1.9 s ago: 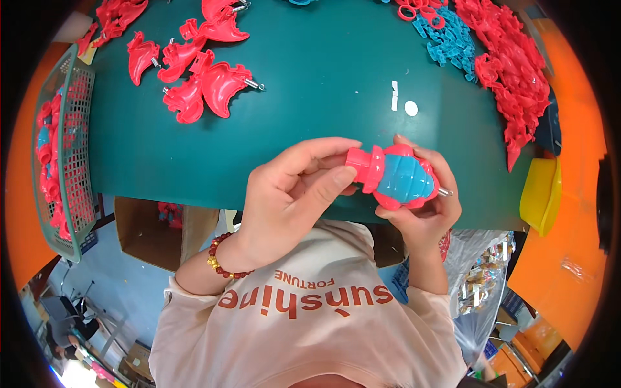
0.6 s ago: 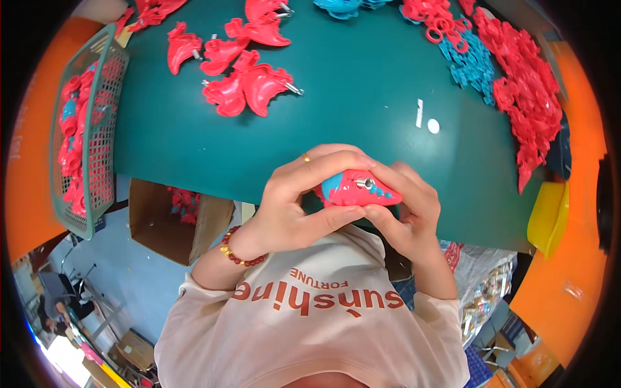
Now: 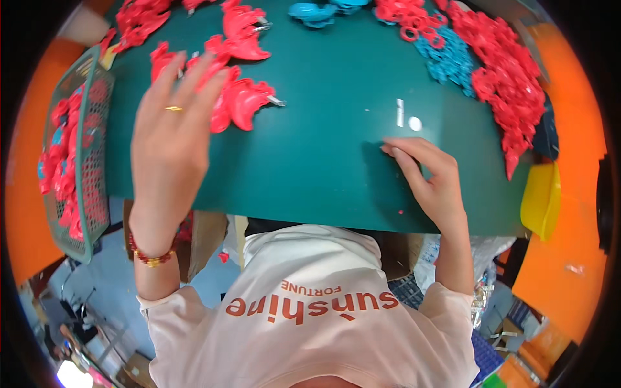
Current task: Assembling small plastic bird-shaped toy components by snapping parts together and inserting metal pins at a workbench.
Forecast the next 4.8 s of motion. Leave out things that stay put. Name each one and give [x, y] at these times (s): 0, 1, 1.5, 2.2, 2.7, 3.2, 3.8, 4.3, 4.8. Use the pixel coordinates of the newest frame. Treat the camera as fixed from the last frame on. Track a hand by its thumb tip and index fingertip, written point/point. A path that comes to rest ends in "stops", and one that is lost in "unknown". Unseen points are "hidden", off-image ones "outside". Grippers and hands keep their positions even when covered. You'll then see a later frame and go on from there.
red shell half with spring: [247, 101] [338, 163] [352, 180] [354, 176] [351, 178] [353, 178] [354, 178] [351, 201] [330, 185]
small blue toothed insert: hidden [434, 87] [356, 153] [371, 146] [362, 162] [368, 157] [365, 156] [373, 184] [356, 178]
left hand: [192, 106]/[211, 66] [330, 156]/[336, 150] [344, 165]/[352, 171] [343, 162]/[352, 167] [344, 165]/[355, 168] [345, 167]/[354, 175] [345, 165]/[357, 173] [347, 180]/[365, 158] [315, 198]/[360, 160]
right hand: [404, 152]/[396, 140] [436, 99]/[436, 88] [372, 159]/[369, 150] [377, 157]/[369, 139] [375, 172]/[370, 159] [384, 168]/[382, 158] [380, 171]/[377, 159] [381, 196]/[374, 186] [363, 198]/[354, 193]

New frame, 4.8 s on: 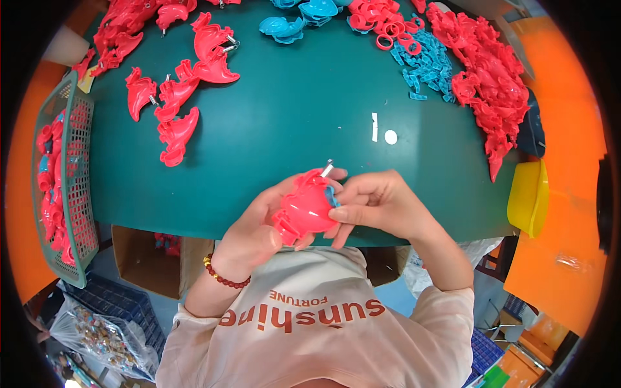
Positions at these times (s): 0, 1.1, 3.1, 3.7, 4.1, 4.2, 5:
red shell half with spring: [305, 208] [299, 192] [326, 235] [317, 185] [311, 188] [332, 195] [314, 193]
small blue toothed insert: [332, 197] [325, 199] [350, 235] [330, 164] [322, 166] [343, 174] [335, 175]
blue ribbed dome piece: [282, 29] [270, 28] [323, 211] [295, 177] [286, 181] [305, 192] [312, 215]
red cover shell half: hidden hidden [469, 92] [462, 88] [466, 88] [406, 136] [344, 207]
left hand: [286, 228]/[336, 179] [238, 155]/[323, 169] [293, 183]/[336, 208] [272, 177]/[308, 158] [262, 185]/[310, 158] [286, 201]/[330, 159] [320, 234]/[312, 171]
right hand: [340, 216]/[330, 211] [289, 27]/[277, 8] [341, 209]/[323, 185] [458, 95]/[462, 86] [461, 99]/[462, 91] [421, 143]/[404, 115] [342, 245]/[357, 148]

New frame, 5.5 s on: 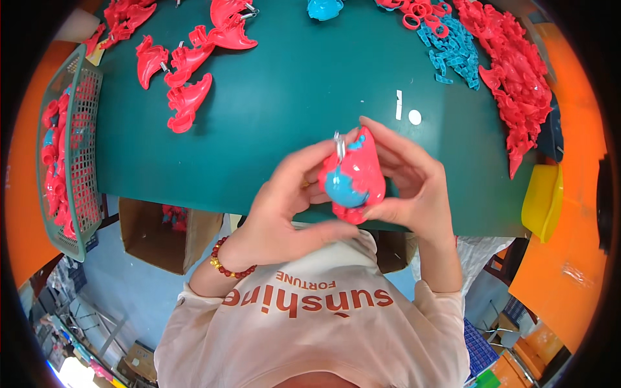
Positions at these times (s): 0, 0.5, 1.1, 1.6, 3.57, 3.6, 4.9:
red shell half with spring: [332, 170] [336, 171] [384, 169] [396, 134] hidden hidden hidden
blue ribbed dome piece: [343, 188] [357, 171] [396, 194] [397, 152] hidden hidden hidden
red cover shell half: [365, 175] [381, 178] [399, 219] [413, 175] hidden hidden hidden
red shell half with spring: [187, 103] [187, 103] [187, 103] [187, 103] [187, 103] [187, 103] [349, 156]
left hand: [346, 230]/[338, 146] [345, 212]/[346, 133] [349, 213]/[370, 159] [414, 26]/[418, 17] [176, 119]/[156, 91] [184, 122]/[168, 99] [328, 193]/[337, 179]
right hand: [359, 219]/[363, 122] [361, 210]/[372, 138] [367, 230]/[385, 154] [376, 175]/[407, 126] [397, 146]/[390, 134] [403, 143]/[397, 131] [433, 134]/[431, 114]

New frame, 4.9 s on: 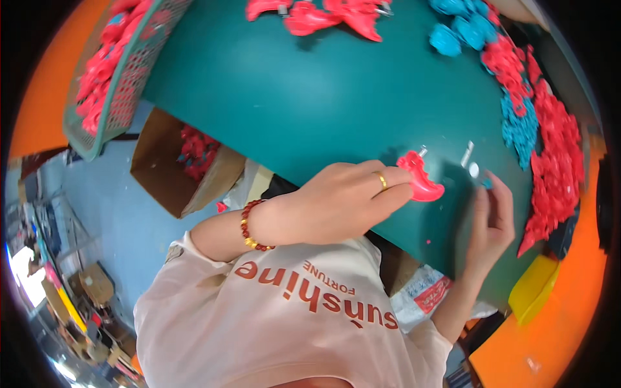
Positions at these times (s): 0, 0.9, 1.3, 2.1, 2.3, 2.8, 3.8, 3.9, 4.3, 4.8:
red shell half with spring: [419, 178] [435, 187] [420, 147] [411, 155] [412, 161] [409, 166] [421, 205] [430, 202] [442, 202] [426, 197]
small blue toothed insert: [486, 183] [434, 185] [427, 162] [415, 173] [415, 179] [415, 184] [420, 192] [429, 189] [445, 187] [432, 182]
blue ribbed dome piece: [445, 40] [445, 40] [445, 40] [469, 76] [464, 92] [417, 141] [388, 185] [397, 180] [403, 184] [392, 181]
red cover shell half: hidden hidden hidden hidden hidden hidden hidden [540, 167] [475, 180] [440, 167]
left hand: [383, 202]/[400, 194] [396, 199]/[426, 175] [387, 130]/[407, 116] [382, 124]/[405, 121] [383, 129]/[408, 127] [391, 144]/[411, 137] [391, 183]/[404, 173] [400, 180]/[413, 170] [390, 178]/[430, 165] [382, 179]/[413, 172]
right hand: [482, 192]/[488, 176] [433, 193]/[423, 178] [468, 92]/[462, 75] [470, 85]/[476, 63] [468, 98]/[475, 84] [432, 156]/[439, 146] [522, 179]/[529, 165] [540, 182]/[544, 174] [496, 202]/[488, 185] [433, 211]/[457, 148]

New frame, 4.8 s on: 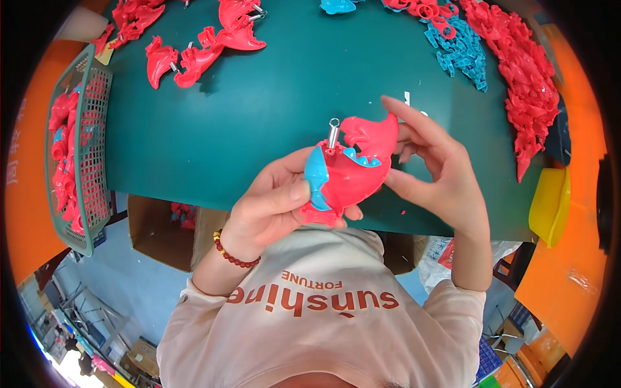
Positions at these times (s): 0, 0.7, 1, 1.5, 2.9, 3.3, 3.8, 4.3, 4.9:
red shell half with spring: [349, 181] [358, 214] [331, 166] [330, 178] [370, 144] [405, 157] [432, 133] [425, 135] [407, 141]
small blue toothed insert: [362, 158] [369, 198] [353, 149] [360, 158] hidden hidden hidden hidden hidden
blue ribbed dome piece: [316, 178] [326, 220] [323, 185] [334, 202] [388, 162] [414, 181] [437, 147] [430, 149] [412, 168]
red cover shell half: [373, 136] [366, 153] [362, 183] [370, 189] [388, 186] [407, 203] [431, 163] [425, 165] [406, 191]
red plastic ring: hidden hidden hidden hidden hidden hidden hidden [403, 3] [367, 143]
left hand: [296, 184]/[344, 155] [316, 232]/[357, 176] [330, 208]/[328, 147] [339, 225]/[335, 159] [352, 202]/[351, 137] [370, 200]/[387, 146] [377, 4]/outside [407, 20]/[396, 13] [357, 132]/[374, 119]
right hand: [384, 184]/[384, 107] [370, 185]/[381, 106] [356, 219]/[381, 123] [358, 228]/[375, 131] [363, 212]/[396, 138] [381, 216]/[404, 144] [410, 165]/[438, 127] [404, 171]/[433, 129] [374, 192]/[414, 128]

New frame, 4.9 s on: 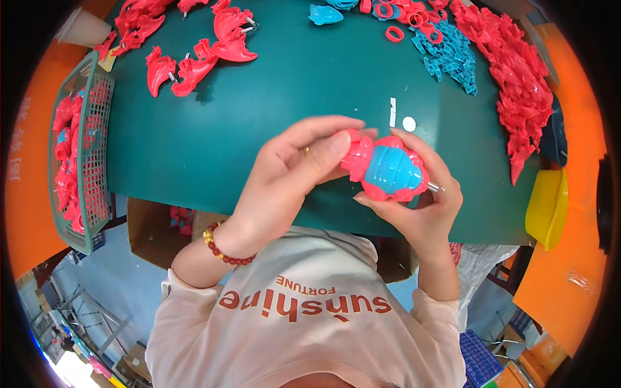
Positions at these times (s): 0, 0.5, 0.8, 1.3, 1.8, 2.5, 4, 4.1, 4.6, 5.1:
red shell half with spring: [388, 145] [384, 158] [374, 149] [344, 169] hidden hidden hidden hidden hidden hidden
blue ribbed dome piece: [392, 170] [378, 183] [378, 169] [329, 183] hidden hidden hidden hidden hidden hidden
red cover shell half: [388, 193] [368, 203] [382, 189] [352, 196] hidden hidden hidden hidden hidden hidden
red plastic ring: [348, 147] [345, 159] [336, 166] [306, 202] hidden hidden hidden hidden hidden hidden
red shell half with spring: [234, 50] [234, 50] [234, 50] [234, 50] [234, 50] [331, 110] [336, 165] [332, 159] [335, 166] [335, 166]
small blue toothed insert: hidden hidden hidden hidden hidden [436, 71] [356, 175] [352, 170] [354, 180] [352, 180]
left hand: [337, 136]/[357, 124] [330, 168]/[341, 139] [353, 190]/[335, 129] [340, 225]/[344, 157] [42, 161]/[26, 161] [300, 139]/[325, 123] [314, 163]/[326, 132] [315, 160]/[327, 130] [318, 167]/[330, 137] [316, 167]/[328, 134]
right hand: [357, 196]/[394, 132] [345, 196]/[386, 147] [349, 205]/[372, 139] [343, 225]/[353, 171] [393, 156]/[386, 136] [447, 79]/[450, 73] [427, 64]/[422, 56] [411, 38]/[408, 27] [468, 57]/[466, 45] [487, 51]/[485, 44]

